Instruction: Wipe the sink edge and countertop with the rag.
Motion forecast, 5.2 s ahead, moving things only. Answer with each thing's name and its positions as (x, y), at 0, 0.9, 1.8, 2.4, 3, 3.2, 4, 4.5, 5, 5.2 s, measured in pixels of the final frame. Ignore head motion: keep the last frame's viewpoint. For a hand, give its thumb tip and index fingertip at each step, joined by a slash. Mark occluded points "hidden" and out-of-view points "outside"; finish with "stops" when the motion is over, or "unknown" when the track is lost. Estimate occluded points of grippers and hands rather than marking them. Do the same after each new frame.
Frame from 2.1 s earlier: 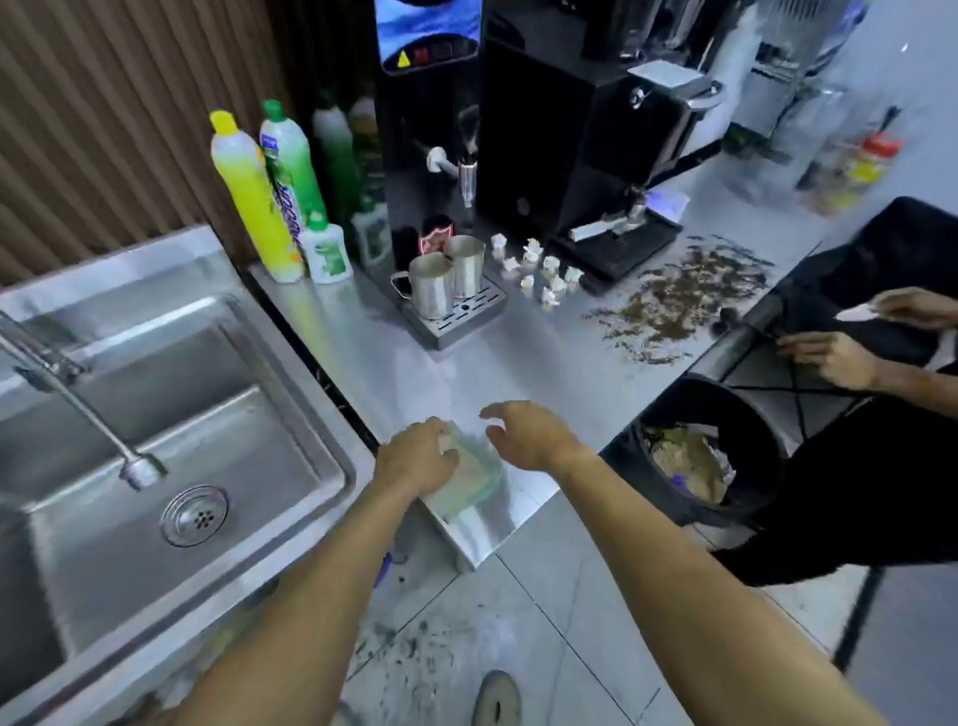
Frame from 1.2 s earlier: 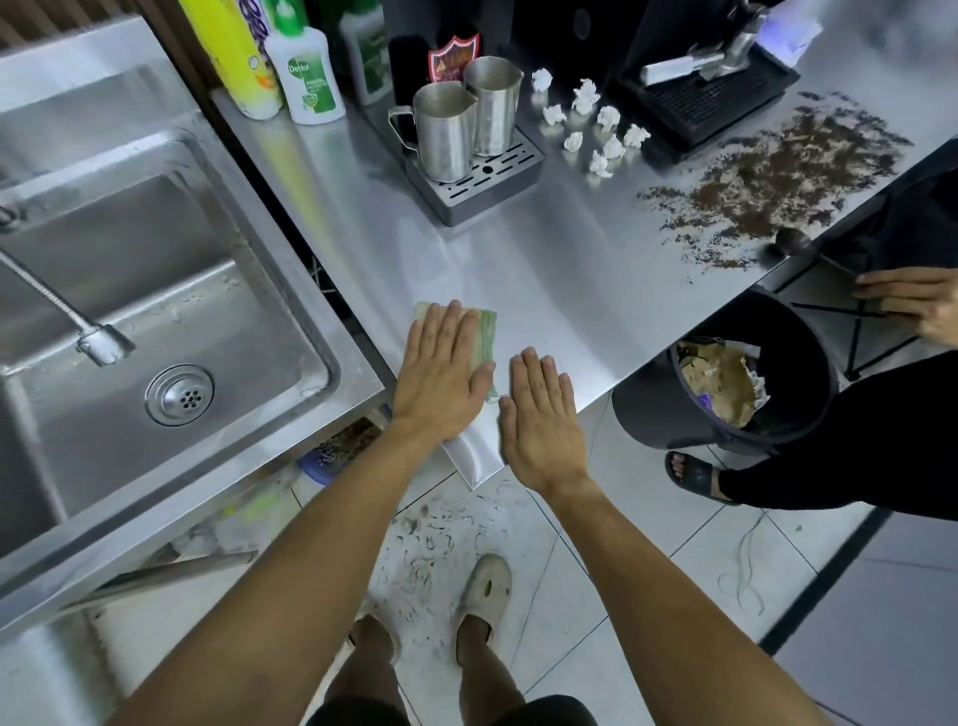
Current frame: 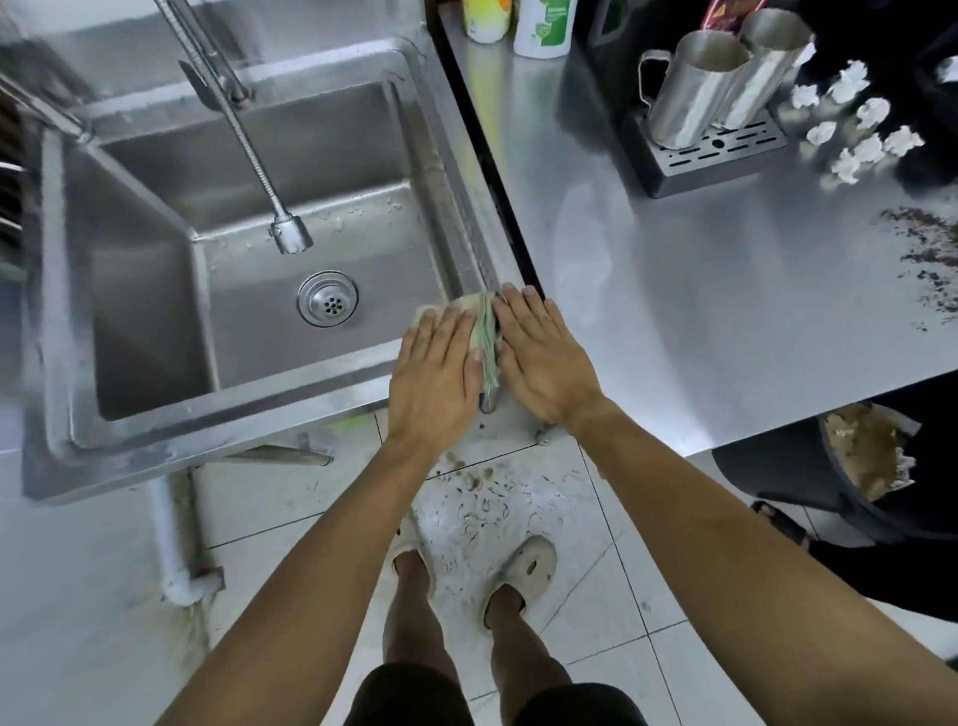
green and yellow rag: (458, 343) (363, 356) (277, 386) (200, 406) (133, 425) (167, 419) (62, 397) (47, 378) (183, 411) (93, 430)
left hand: (473, 351)/(462, 314) (389, 353)/(379, 318) (290, 409)/(294, 366) (212, 433)/(222, 388) (144, 446)/(153, 404) (190, 424)/(198, 388) (78, 416)/(68, 370) (68, 392)/(49, 350) (197, 435)/(204, 391) (92, 445)/(106, 402)
right hand: (505, 341)/(502, 297) (444, 347)/(450, 310) (429, 350)/(439, 314) (333, 379)/(347, 338) (253, 382)/(255, 377) (242, 383)/(248, 382) (198, 395)/(208, 370) (164, 447)/(151, 404) (244, 382)/(247, 358) (179, 436)/(182, 395)

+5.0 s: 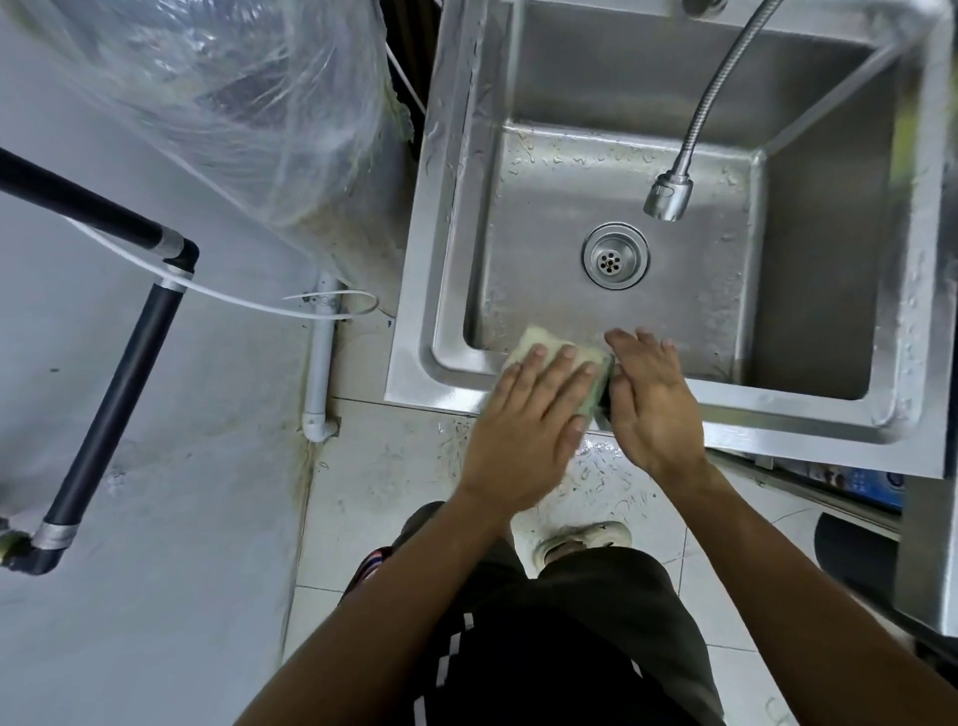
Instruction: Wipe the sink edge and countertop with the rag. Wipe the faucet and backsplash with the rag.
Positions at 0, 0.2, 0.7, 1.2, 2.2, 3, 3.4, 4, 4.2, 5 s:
green and yellow rag: (558, 376) (469, 357) (453, 239) (471, 152) (478, 79) (456, 76) (480, 15) (476, 3) outside outside
left hand: (579, 414)/(579, 362) (474, 377)/(480, 329) (470, 259)/(452, 203) (479, 174)/(475, 123) (492, 96)/(481, 38) (469, 212)/(453, 159) (470, 207)/(457, 160) (477, 153)/(463, 100) stops
right hand: (624, 372)/(612, 336) (547, 400)/(544, 349) (526, 403)/(521, 350) (506, 401)/(488, 348) (402, 321)/(433, 261) (475, 120)/(443, 86) (437, 8)/outside outside (453, 11)/outside (450, 26)/outside

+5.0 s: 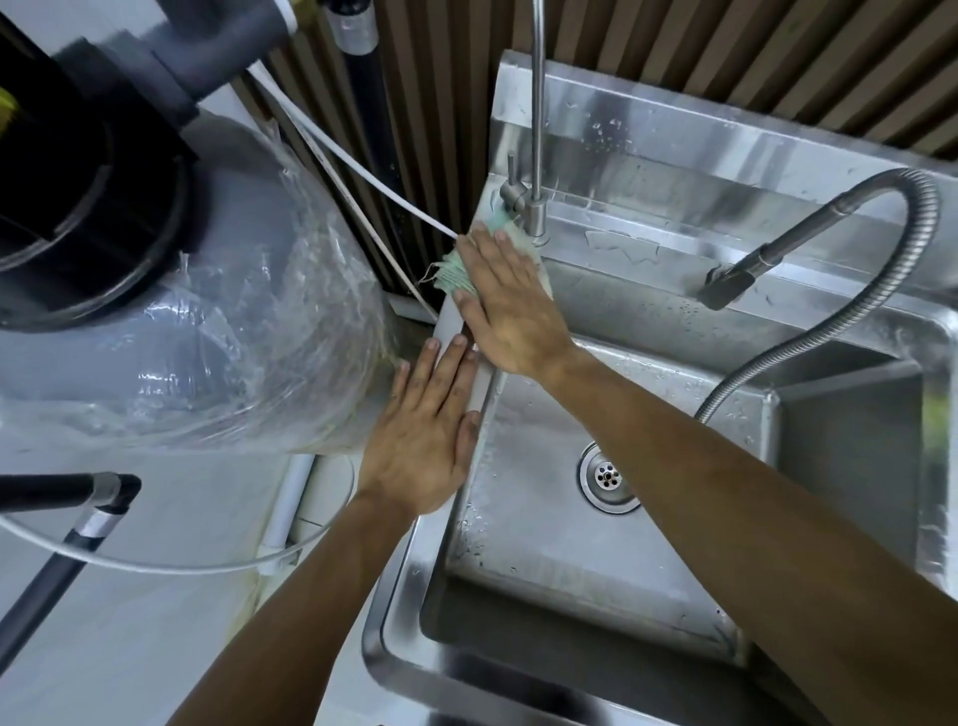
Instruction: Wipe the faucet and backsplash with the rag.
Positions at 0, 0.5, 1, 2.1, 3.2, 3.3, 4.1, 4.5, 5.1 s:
green and yellow rag: (491, 262) (496, 261) (602, 66) (599, 108) (576, 119) (568, 117) (748, 162) (633, 133) (563, 106)
left hand: (469, 409)/(464, 349) (470, 411)/(464, 354) (499, 333)/(497, 294) (503, 321)/(493, 270) (512, 280)/(507, 226) stops
right hand: (463, 286)/(467, 235) (468, 271)/(463, 235) (555, 112)/(558, 34) (583, 167)/(528, 137) (538, 160)/(517, 101) (537, 162)/(508, 109) (751, 155)/(823, 153) (603, 162)/(630, 91) (538, 178)/(505, 119)

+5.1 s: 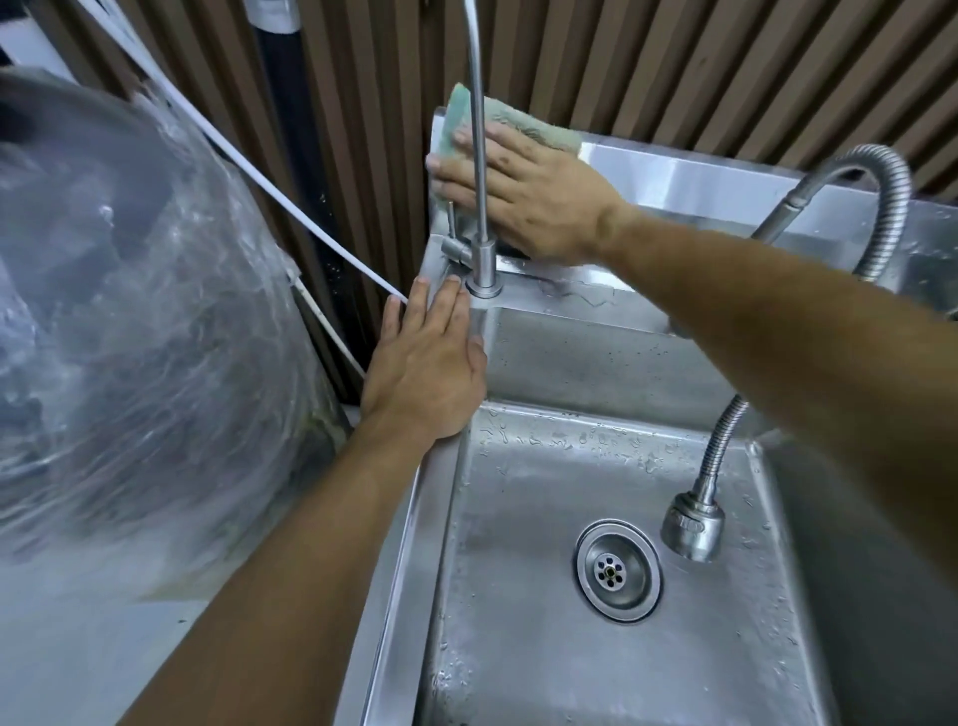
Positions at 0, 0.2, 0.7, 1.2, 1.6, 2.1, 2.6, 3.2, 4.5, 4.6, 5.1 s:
green and yellow rag: (503, 150) (538, 169) (531, 180) (629, 188) (551, 193) (558, 271) (543, 273) (544, 266) (487, 234) (498, 239) (486, 235)
left hand: (472, 332)/(459, 280) (470, 330)/(457, 281) (470, 330)/(459, 278) (470, 335)/(457, 284) (465, 331)/(450, 279) (462, 329)/(448, 275) (461, 331)/(446, 277) (461, 330)/(449, 277) (463, 328)/(449, 275) (464, 330)/(448, 273) (444, 322)/(430, 273)
right hand: (485, 224)/(445, 166) (544, 256)/(494, 222) (517, 248)/(471, 214) (688, 216)/(604, 246) (551, 228)/(533, 180) (542, 299)/(557, 252) (539, 305)/(545, 265) (534, 299)/(544, 259) (518, 264)/(501, 236) (529, 282)/(501, 239) (519, 281)/(489, 253)

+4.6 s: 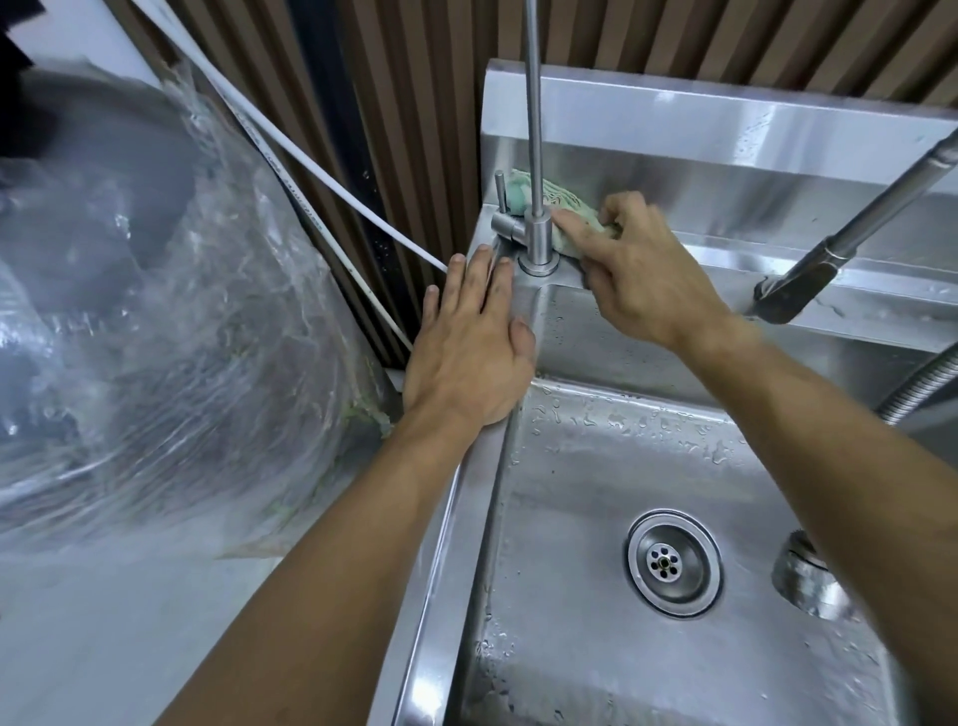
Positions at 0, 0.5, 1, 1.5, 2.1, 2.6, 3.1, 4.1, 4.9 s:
green and yellow rag: (555, 210) (542, 205) (551, 211) (540, 205) (537, 188) (505, 234) (461, 204) (494, 229) (495, 306)
left hand: (514, 312)/(499, 249) (494, 303)/(480, 249) (517, 309)/(505, 258) (480, 173)/(497, 171) (499, 166)/(521, 141) (498, 297)/(482, 289) (446, 266)/(454, 172) (508, 256)/(498, 196) (482, 358)/(450, 292)
right hand: (588, 257)/(559, 209) (577, 256)/(546, 224) (592, 257)/(580, 215) (575, 244)/(550, 193) (596, 255)/(598, 204) (592, 263)/(586, 224) (594, 262)/(588, 225) (587, 265)/(579, 236) (541, 299)/(511, 273)

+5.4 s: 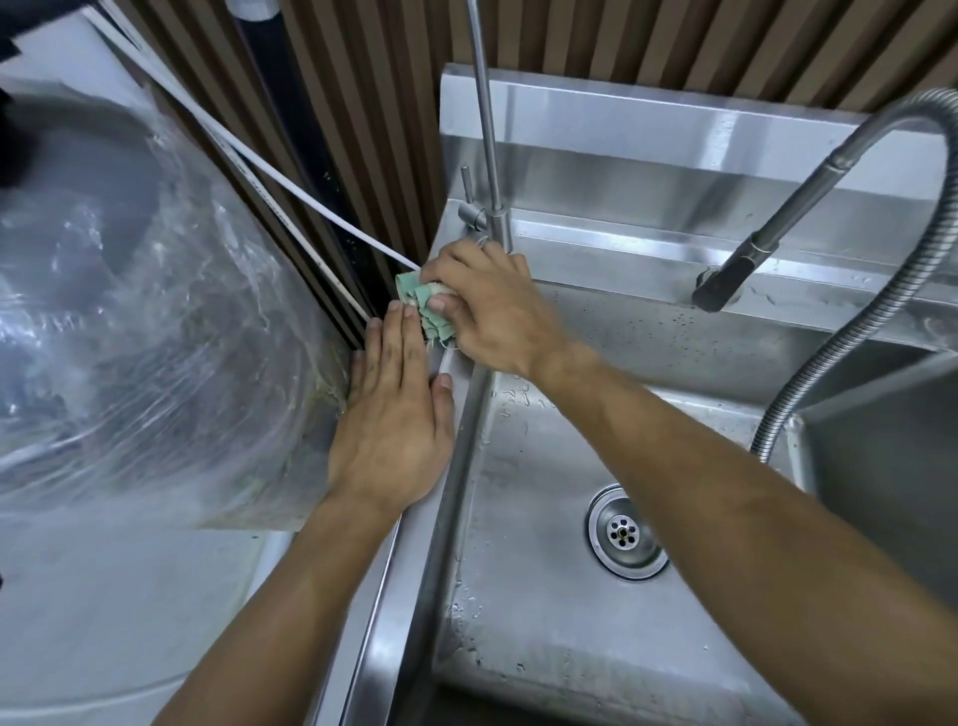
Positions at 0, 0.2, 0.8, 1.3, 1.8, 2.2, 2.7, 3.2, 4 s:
green and yellow rag: (436, 304) (562, 262) (593, 261) (622, 255) (621, 256) (585, 256) (624, 238) (617, 251) (607, 106)
left hand: (433, 371)/(403, 308) (449, 356)/(427, 292) (486, 286)/(474, 234) (483, 282)/(473, 232) (482, 288)/(475, 235) (486, 285)/(476, 237) (487, 288)/(476, 240) (488, 288)/(477, 237) (476, 276)/(474, 249)
right hand: (432, 300)/(423, 283) (572, 263)/(576, 252) (588, 251)/(596, 212) (599, 257)/(640, 230) (594, 270)/(614, 230) (547, 252)/(569, 228) (646, 235)/(672, 217) (578, 261)/(621, 217) (572, 131)/(607, 68)

